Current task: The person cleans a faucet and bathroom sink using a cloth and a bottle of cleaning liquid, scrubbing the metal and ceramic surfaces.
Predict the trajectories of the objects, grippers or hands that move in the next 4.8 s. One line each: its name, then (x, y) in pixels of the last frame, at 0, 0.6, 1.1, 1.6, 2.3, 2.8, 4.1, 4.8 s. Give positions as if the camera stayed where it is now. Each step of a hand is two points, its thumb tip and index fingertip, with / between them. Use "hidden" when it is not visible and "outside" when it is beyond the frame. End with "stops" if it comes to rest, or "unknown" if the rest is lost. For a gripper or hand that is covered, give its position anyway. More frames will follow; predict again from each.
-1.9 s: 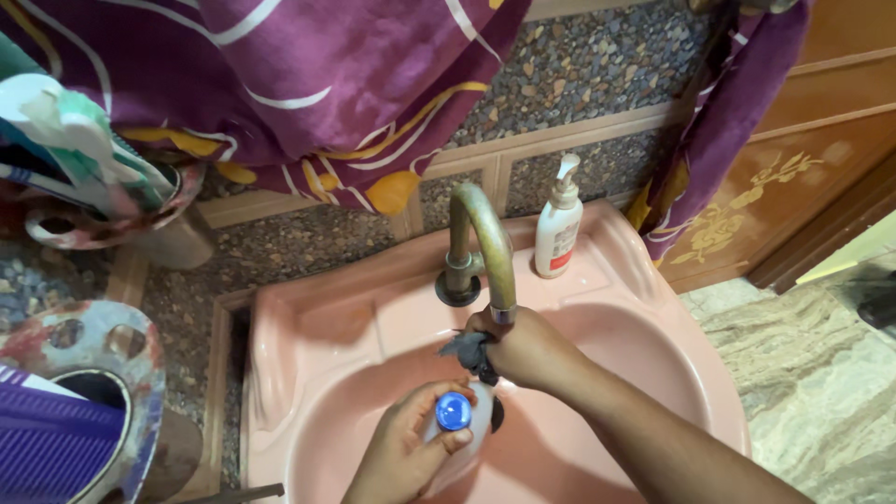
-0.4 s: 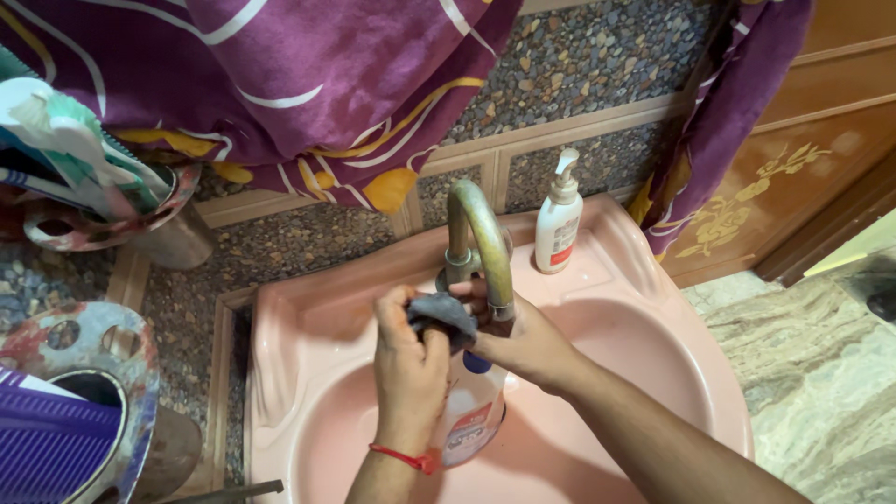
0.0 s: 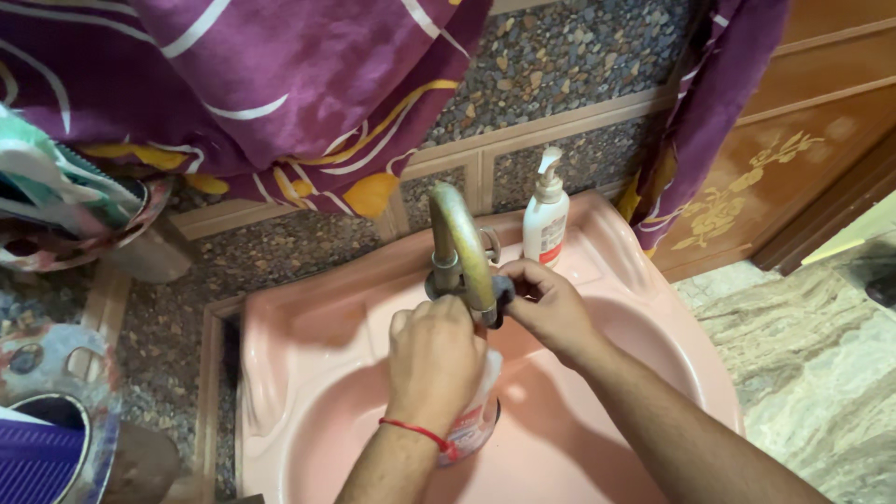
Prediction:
dark grey cloth: (496, 295) (503, 304) (511, 273) (512, 296) (522, 277) (521, 255) (541, 268) (540, 260)
left hand: (476, 324)/(465, 325) (494, 300)/(489, 257) (497, 321)/(501, 303) (522, 309)/(507, 294) (547, 308)/(517, 277) (563, 307)/(523, 261) (531, 282)/(529, 277) (524, 252)/(516, 250)
right hand: (499, 298)/(494, 282) (490, 319)/(486, 293) (508, 308)/(492, 290) (519, 303)/(504, 286) (528, 288)/(516, 277) (525, 276)/(527, 276) (560, 272)/(570, 251) (549, 247)/(564, 213)

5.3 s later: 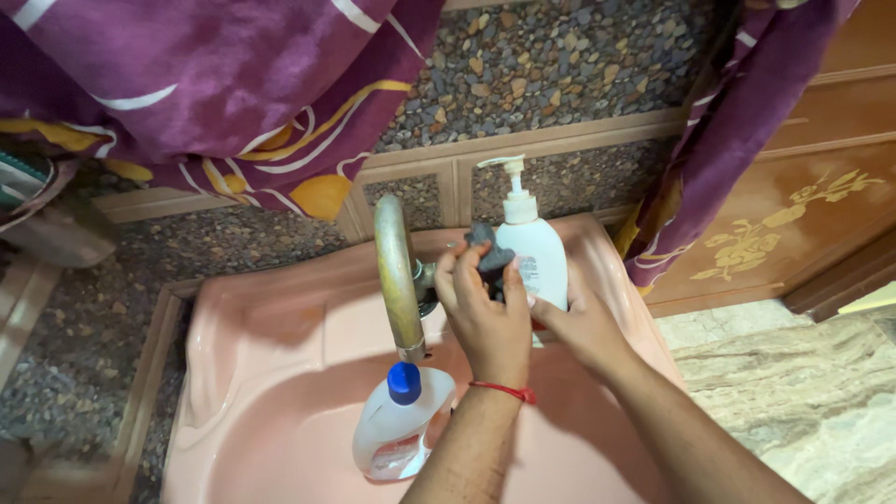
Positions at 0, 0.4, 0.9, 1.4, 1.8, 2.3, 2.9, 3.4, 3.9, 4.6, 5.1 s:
dark grey cloth: (489, 253) (539, 284) (532, 291) (514, 286) (534, 308) (518, 300) (505, 293) (519, 304) (533, 325) (522, 346) (522, 339)
white pump soap bottle: (532, 262) (538, 257) (551, 274) (549, 305) (559, 293) (547, 324) (537, 327) (523, 380) (559, 308) (567, 340) (544, 347)
left hand: (514, 263)/(484, 244) (595, 330)/(589, 292) (558, 333)/(556, 306) (529, 299)/(501, 254) (555, 325)/(527, 268) (524, 319)/(507, 256) (511, 305)/(496, 258) (478, 263)/(490, 267) (516, 318)/(524, 267) (513, 345)/(525, 350) (506, 325)/(526, 309)
right hand: (531, 301)/(536, 270) (599, 273)/(536, 279) (596, 289)/(537, 282) (576, 309)/(546, 278) (570, 301)/(567, 250) (549, 334)/(534, 266) (535, 357)/(539, 277) (528, 401)/(511, 315) (559, 341)/(562, 248) (547, 382)/(578, 287) (527, 388)/(548, 293)

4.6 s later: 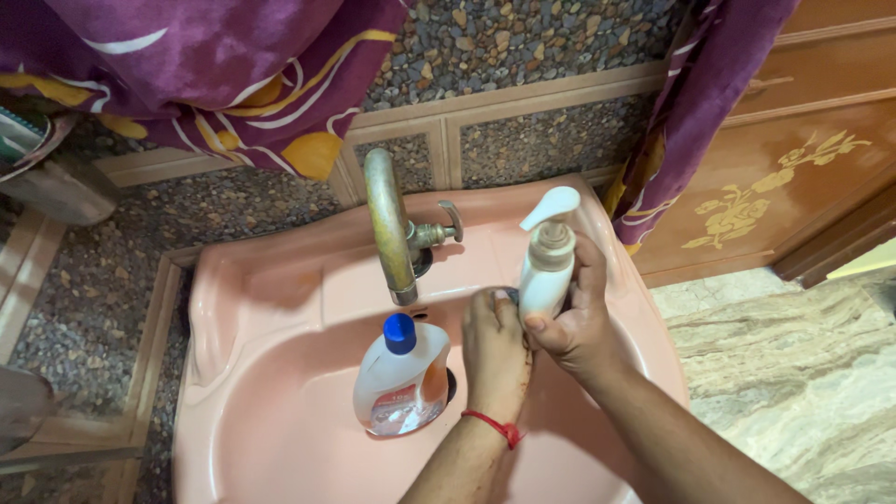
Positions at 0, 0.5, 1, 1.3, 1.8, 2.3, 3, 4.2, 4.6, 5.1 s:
dark grey cloth: (510, 295) (509, 286) (507, 276) (510, 262) (498, 300) (462, 283) hidden (469, 238) (481, 235) (468, 240)
white pump soap bottle: (546, 277) (525, 286) (535, 290) (527, 304) (514, 324) (508, 330) hidden hidden hidden hidden
left hand: (500, 294)/(513, 301) (491, 269)/(511, 257) (523, 270)/(515, 247) (507, 282)/(522, 270) (491, 308)/(503, 293) (481, 309)/(494, 298) (490, 284)/(497, 273) (463, 267)/(452, 263) (486, 275)/(479, 247) (469, 281)/(456, 268)
right hand: (529, 319)/(561, 237) (511, 328)/(533, 244) (521, 320)/(525, 275) (508, 330)/(518, 307) (504, 346)/(501, 314) (498, 351)/(495, 324) (490, 326)/(497, 303) (465, 281)/(459, 248) (489, 283)/(478, 250) (462, 297)/(448, 267)

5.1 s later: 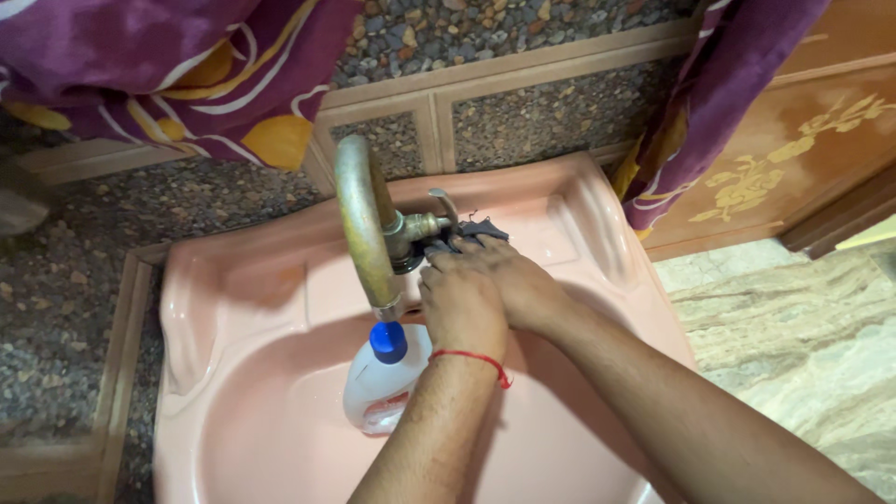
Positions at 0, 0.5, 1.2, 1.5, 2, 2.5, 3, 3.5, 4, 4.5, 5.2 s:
dark grey cloth: (465, 237) (487, 216) (497, 218) (491, 231) (510, 215) (528, 221) (522, 222) (518, 214) (531, 232) (531, 216) (553, 237)
left hand: (468, 284)/(453, 268) (480, 265)/(456, 226) (514, 280)/(485, 223) (497, 267)/(469, 251) (519, 259)/(507, 234) (531, 262)/(520, 241) (545, 286)/(519, 234) (529, 280)/(515, 230) (535, 282)/(523, 249) (529, 277)/(518, 232) (547, 276)/(548, 256)
right hand: (461, 302)/(444, 267) (474, 273)/(457, 235) (508, 267)/(492, 225) (510, 269)/(497, 244) (520, 258)/(517, 227) (536, 263)/(534, 247) (531, 266)/(524, 239) (531, 253)/(532, 231) (557, 277)/(550, 244) (536, 258)/(535, 228) (564, 262)/(564, 257)

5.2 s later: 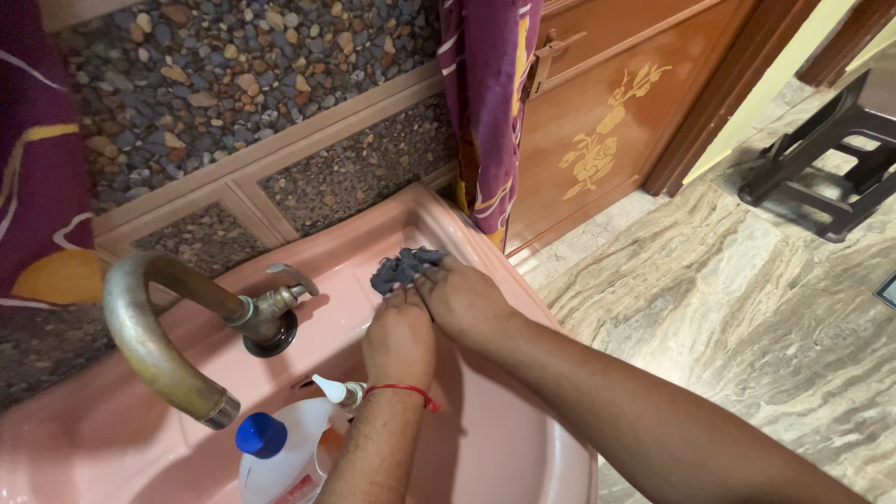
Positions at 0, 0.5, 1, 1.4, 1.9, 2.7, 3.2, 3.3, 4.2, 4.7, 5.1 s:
dark grey cloth: (406, 267) (409, 274) (422, 272) (435, 275) (472, 282) (491, 306) (513, 327) (505, 323) (532, 367) (560, 430) (563, 429)
left hand: (412, 306)/(410, 286) (414, 311)/(415, 300) (428, 307)/(429, 309) (439, 302)/(441, 294) (480, 311)/(482, 302) (505, 321)/(491, 291) (536, 357)/(530, 348) (534, 357)/(528, 347) (563, 408)/(547, 391) (575, 459)/(559, 447) (580, 471)/(550, 439)
right hand: (421, 289)/(425, 282) (426, 294)/(436, 294) (445, 303)/(449, 294) (466, 310)/(463, 301) (504, 306)/(505, 303) (518, 323)/(505, 299) (540, 358)/(521, 343) (526, 350)/(507, 333) (558, 394)/(538, 377) (568, 443)/(561, 423) (581, 460)/(563, 428)

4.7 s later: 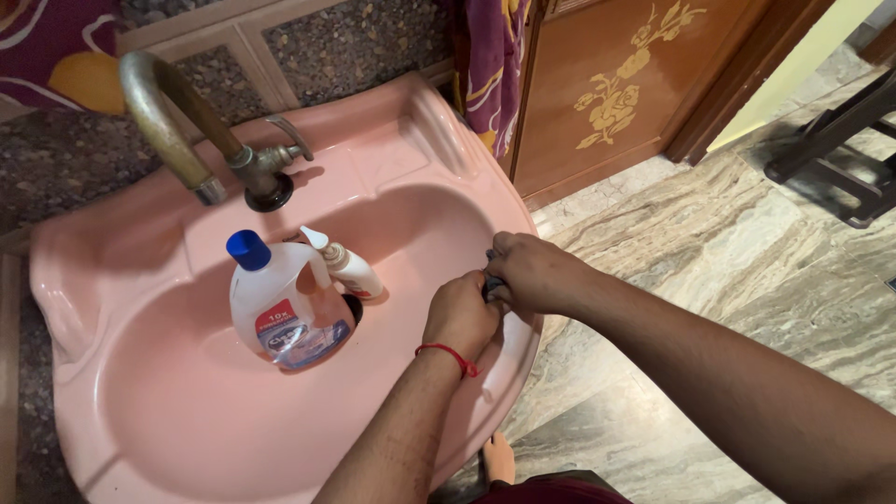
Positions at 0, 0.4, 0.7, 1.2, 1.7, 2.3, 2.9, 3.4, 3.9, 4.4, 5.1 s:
dark grey cloth: (494, 284) (493, 277) (491, 297) (491, 335) (489, 360) (473, 412) (420, 472) (376, 498) outside outside (207, 503)
left hand: (499, 303)/(490, 297) (501, 309)/(482, 287) (493, 322)/(485, 328) (481, 332)/(475, 331) (487, 352)/(476, 340) (474, 395)/(460, 400) (419, 458)/(405, 468) (360, 500)/(368, 488) outside outside outside/(181, 503)
right hand: (500, 296)/(499, 283) (503, 301)/(495, 279) (498, 310)/(488, 298) (485, 315)/(488, 310) (490, 337)/(481, 330) (475, 392)/(470, 384) (425, 450)/(422, 445) (392, 499)/(382, 486) (378, 501)/(392, 488) outside/(339, 493) outside/(204, 493)

